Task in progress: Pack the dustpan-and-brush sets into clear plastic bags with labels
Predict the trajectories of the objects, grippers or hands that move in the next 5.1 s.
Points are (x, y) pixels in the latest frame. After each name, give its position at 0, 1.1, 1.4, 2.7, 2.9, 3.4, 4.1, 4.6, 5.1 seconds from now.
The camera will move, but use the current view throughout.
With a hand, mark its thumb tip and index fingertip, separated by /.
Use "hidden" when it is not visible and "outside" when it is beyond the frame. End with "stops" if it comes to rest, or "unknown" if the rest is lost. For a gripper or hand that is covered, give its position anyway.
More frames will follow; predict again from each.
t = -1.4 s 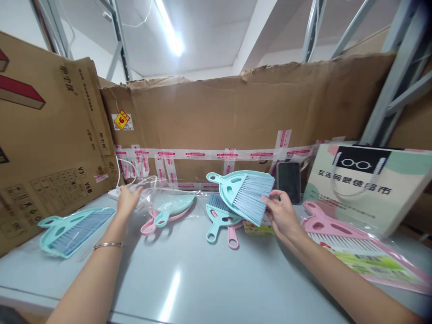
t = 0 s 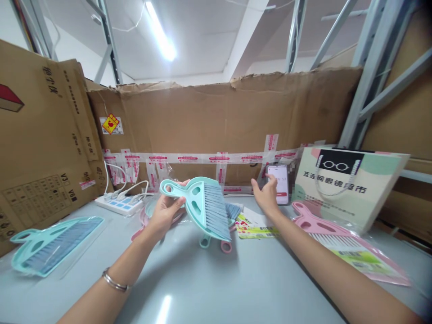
teal dustpan: (197, 203) (146, 191) (159, 202) (154, 205) stops
teal brush with blue bristles: (204, 206) (205, 178) (210, 209) (213, 235) stops
pink dustpan-and-brush set in labeled clear bag: (343, 245) (343, 245) (343, 245) (255, 216) (213, 220) (201, 202) (199, 202) (216, 217) (218, 220)
left hand: (186, 196)/(186, 183) (152, 184)/(144, 175) (161, 198)/(157, 196) (206, 202)/(199, 186) (204, 209)/(191, 189) (183, 193)/(182, 192) (181, 193)/(178, 198) (198, 201)/(187, 213) (171, 184)/(175, 188)
right hand: (252, 180)/(262, 174) (218, 180)/(220, 178) (226, 216)/(219, 217) (269, 194)/(274, 200) (225, 192)/(230, 198) (227, 222)/(223, 218) (234, 213)/(239, 209) (227, 211)/(232, 207) (233, 210)/(231, 207)

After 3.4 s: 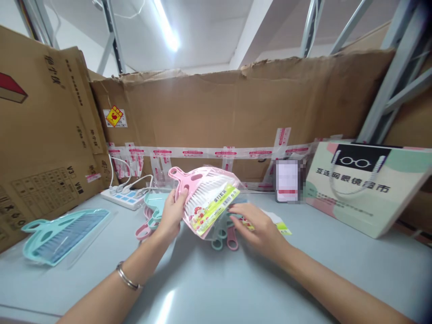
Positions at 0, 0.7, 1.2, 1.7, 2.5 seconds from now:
pink dustpan-and-brush set in labeled clear bag: (208, 198) (206, 198) (224, 214) (227, 217) (224, 259)
left hand: (189, 188)/(188, 187) (187, 188)/(183, 192) (205, 197)/(193, 208) (177, 178)/(180, 182) (200, 201)/(197, 206)
right hand: (236, 219)/(231, 215) (243, 210)/(249, 207) (235, 208)/(240, 204) (242, 207)/(240, 204) (232, 224)/(228, 217)

